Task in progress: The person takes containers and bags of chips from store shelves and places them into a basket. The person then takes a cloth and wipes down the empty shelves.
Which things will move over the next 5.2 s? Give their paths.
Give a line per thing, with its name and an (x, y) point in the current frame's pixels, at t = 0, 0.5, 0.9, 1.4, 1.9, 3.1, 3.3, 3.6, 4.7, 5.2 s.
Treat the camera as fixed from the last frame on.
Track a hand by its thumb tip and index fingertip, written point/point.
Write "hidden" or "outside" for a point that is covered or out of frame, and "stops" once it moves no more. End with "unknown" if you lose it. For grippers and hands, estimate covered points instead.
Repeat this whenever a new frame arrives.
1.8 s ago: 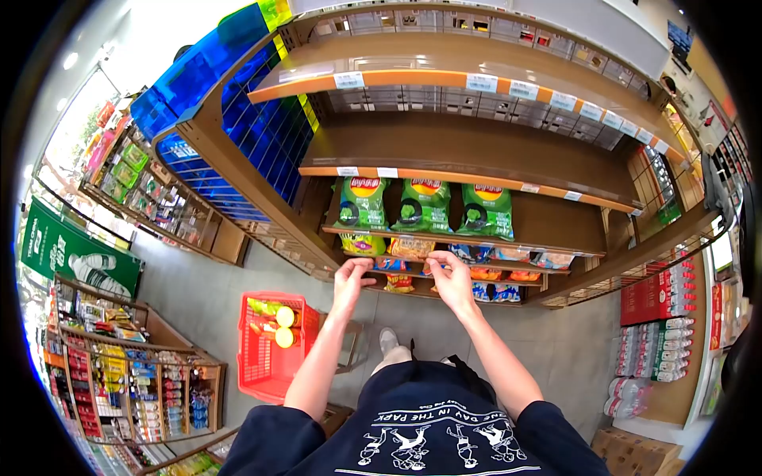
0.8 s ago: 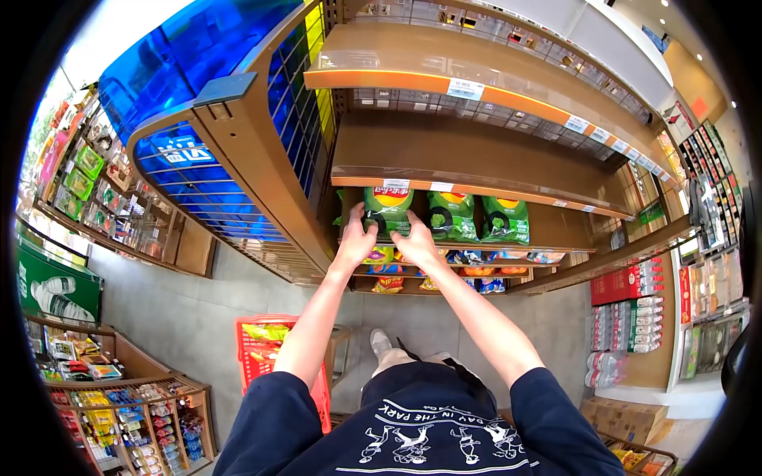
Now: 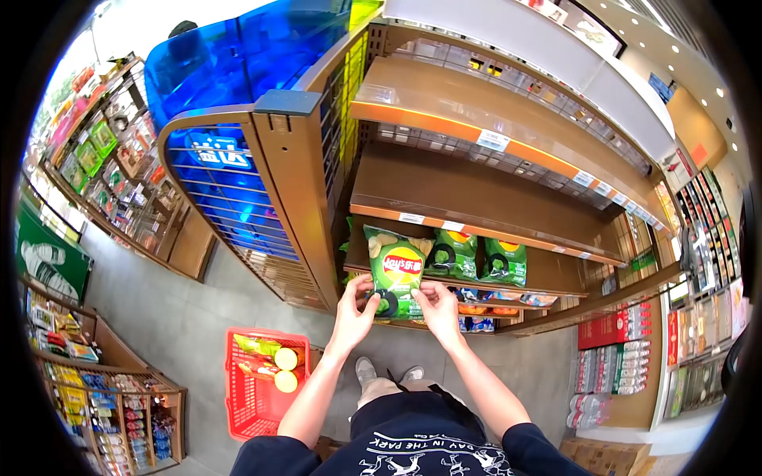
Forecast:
green Lay's chip bag: (396, 273) (400, 298) (424, 330) (426, 363) (380, 415) (265, 431) (259, 419) (258, 404) (261, 395) (261, 395)
left hand: (377, 297)/(369, 276) (396, 318)/(374, 303) (427, 352)/(403, 340) (433, 387)/(402, 370) (390, 438)/(361, 413) (260, 442)/(268, 428) (256, 427)/(262, 413) (252, 414)/(259, 400) (270, 423)/(275, 417) (293, 442)/(296, 445)
right hand: (414, 291)/(417, 288) (421, 318)/(424, 313) (446, 341)/(442, 312) (444, 370)/(427, 359) (397, 413)/(375, 387) (279, 433)/(274, 424) (272, 429)/(264, 418) (275, 408)/(262, 400) (285, 423)/(294, 422) (313, 423)/(332, 426)

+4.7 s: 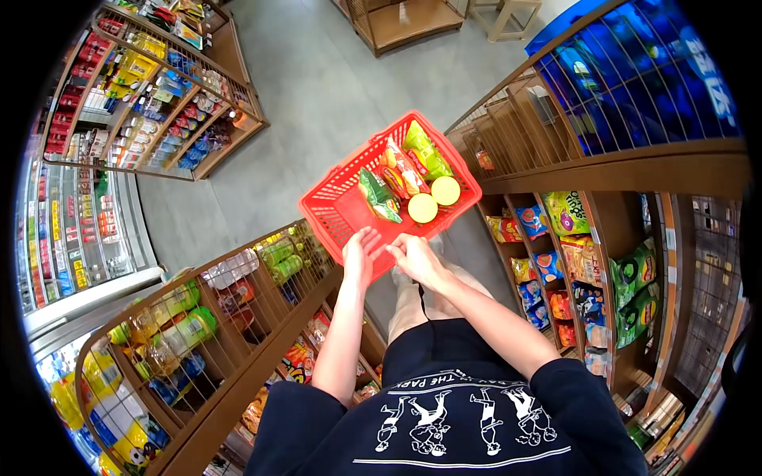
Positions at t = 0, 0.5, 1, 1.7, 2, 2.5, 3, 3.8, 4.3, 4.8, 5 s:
green Lay's chip bag: (633, 270) (633, 270) (633, 270) (629, 277) (629, 276) (636, 289) (586, 283) (409, 327) (401, 343) (438, 302) (448, 295)
left hand: (360, 229)/(368, 226) (386, 278)/(386, 284) (494, 298)/(495, 297) (625, 287)/(623, 252) (619, 282)/(615, 254) (627, 298)/(627, 277) (551, 318)/(544, 309) (358, 367)/(352, 366) (355, 360)/(345, 342) (412, 330)/(373, 299) (421, 313)/(392, 295)
right hand: (389, 248)/(395, 254) (428, 279)/(435, 296) (563, 290)/(557, 309) (622, 296)/(626, 288) (627, 295)/(626, 285) (629, 308)/(629, 293) (574, 318)/(573, 299) (456, 313)/(471, 262) (417, 322)/(417, 281) (451, 283)/(448, 255) (455, 276)/(448, 256)

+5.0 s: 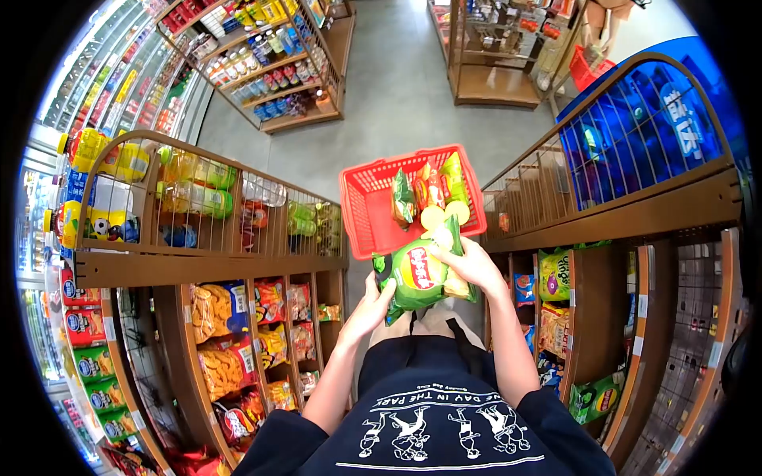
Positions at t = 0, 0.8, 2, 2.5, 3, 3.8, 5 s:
green Lay's chip bag: (423, 271) (361, 199) (379, 205) (380, 198) stops
green Lay's chip bag: (596, 397) (596, 397) (596, 397) (596, 397) (596, 397) (596, 397) (570, 398)
left hand: (394, 281)/(378, 264) (338, 191)/(363, 192) (367, 217)/(377, 221) (367, 212)/(372, 219) (407, 223)/(418, 230) (589, 387)/(592, 373) (539, 400)/(547, 384)
right hand: (434, 251)/(436, 241) (362, 225)/(377, 197) (384, 233)/(392, 224) (391, 235)/(393, 234) (461, 253)/(458, 281) (580, 435)/(580, 429) (565, 416)/(558, 414)

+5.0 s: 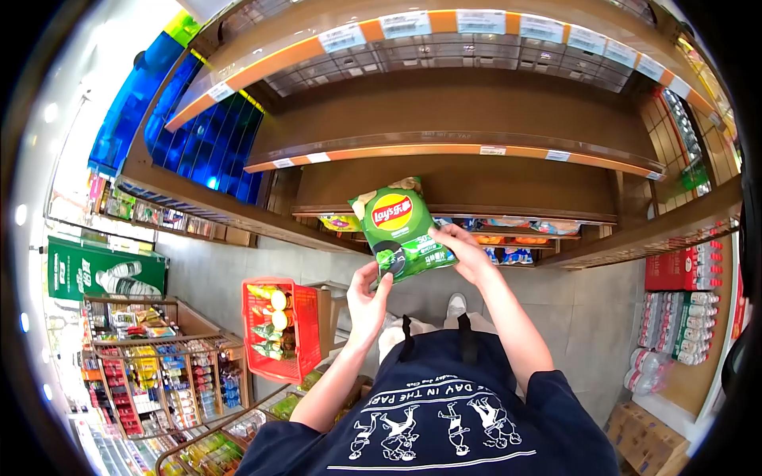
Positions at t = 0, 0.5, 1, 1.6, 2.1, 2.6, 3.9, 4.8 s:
green Lay's chip bag: (402, 228) (368, 263) (319, 307) (274, 331) (273, 365) (281, 365) (290, 355) (290, 355)
left hand: (389, 276)/(379, 262) (353, 298)/(346, 291) (317, 329)/(311, 319) (277, 358)/(261, 342) (284, 371)/(275, 370) (275, 379)/(272, 379) (291, 361)/(284, 356) (335, 305)/(346, 305)
right hand: (435, 228)/(436, 236) (390, 276)/(384, 262) (340, 310)/(335, 295) (257, 295)/(269, 310) (250, 353)/(260, 352) (273, 349)/(281, 343) (309, 350)/(305, 339) (348, 341)/(372, 339)

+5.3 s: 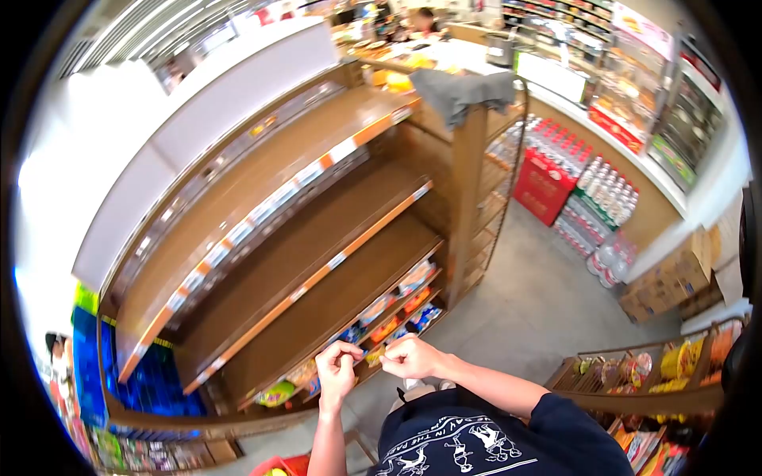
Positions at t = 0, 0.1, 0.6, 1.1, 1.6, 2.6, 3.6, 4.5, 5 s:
dark gray cloth: (462, 93) (462, 93) (462, 93) (462, 93) (466, 88) (438, 211) (235, 418) (165, 327) (121, 302)
left hand: (347, 352)/(358, 353) (361, 332)/(370, 334) (410, 268)/(411, 267) (435, 135)/(441, 83) (428, 107)/(447, 77) (379, 190)/(389, 187) (190, 422)/(180, 414) (125, 356)/(124, 352) (129, 359)/(124, 355)
right hand: (381, 361)/(405, 362) (395, 341)/(416, 346) (465, 246)/(481, 266) (504, 127)/(502, 92) (512, 92)/(508, 79) (487, 143)/(468, 148) (238, 434)/(205, 406) (144, 302)/(139, 273) (98, 289)/(106, 282)

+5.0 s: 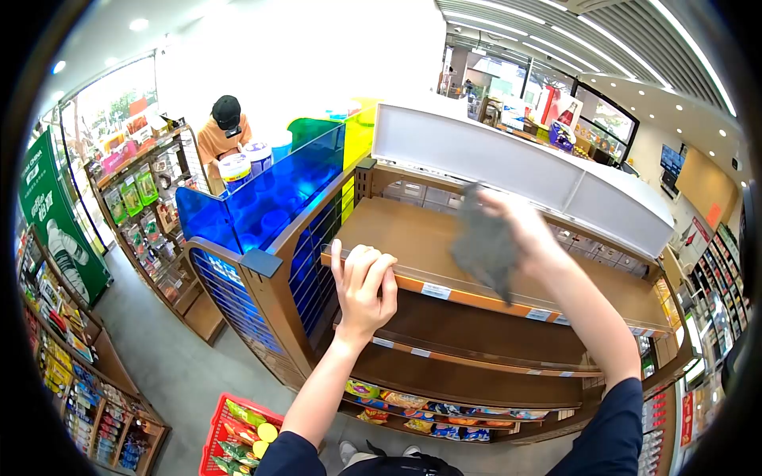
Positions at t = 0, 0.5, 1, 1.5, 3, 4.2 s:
dark gray cloth: (485, 242) (432, 269) (389, 227) (377, 224) (446, 249) (407, 234)
left hand: (387, 268)/(392, 261) (391, 272)/(394, 261) (394, 273)/(393, 260) (392, 276)/(393, 261) (392, 265)/(396, 262) (455, 240)/(421, 210)
right hand: (483, 200)/(467, 195) (433, 267)/(413, 251) (383, 225)/(376, 207) (380, 252)/(376, 216) (540, 337)/(556, 298) (532, 325)/(552, 300)

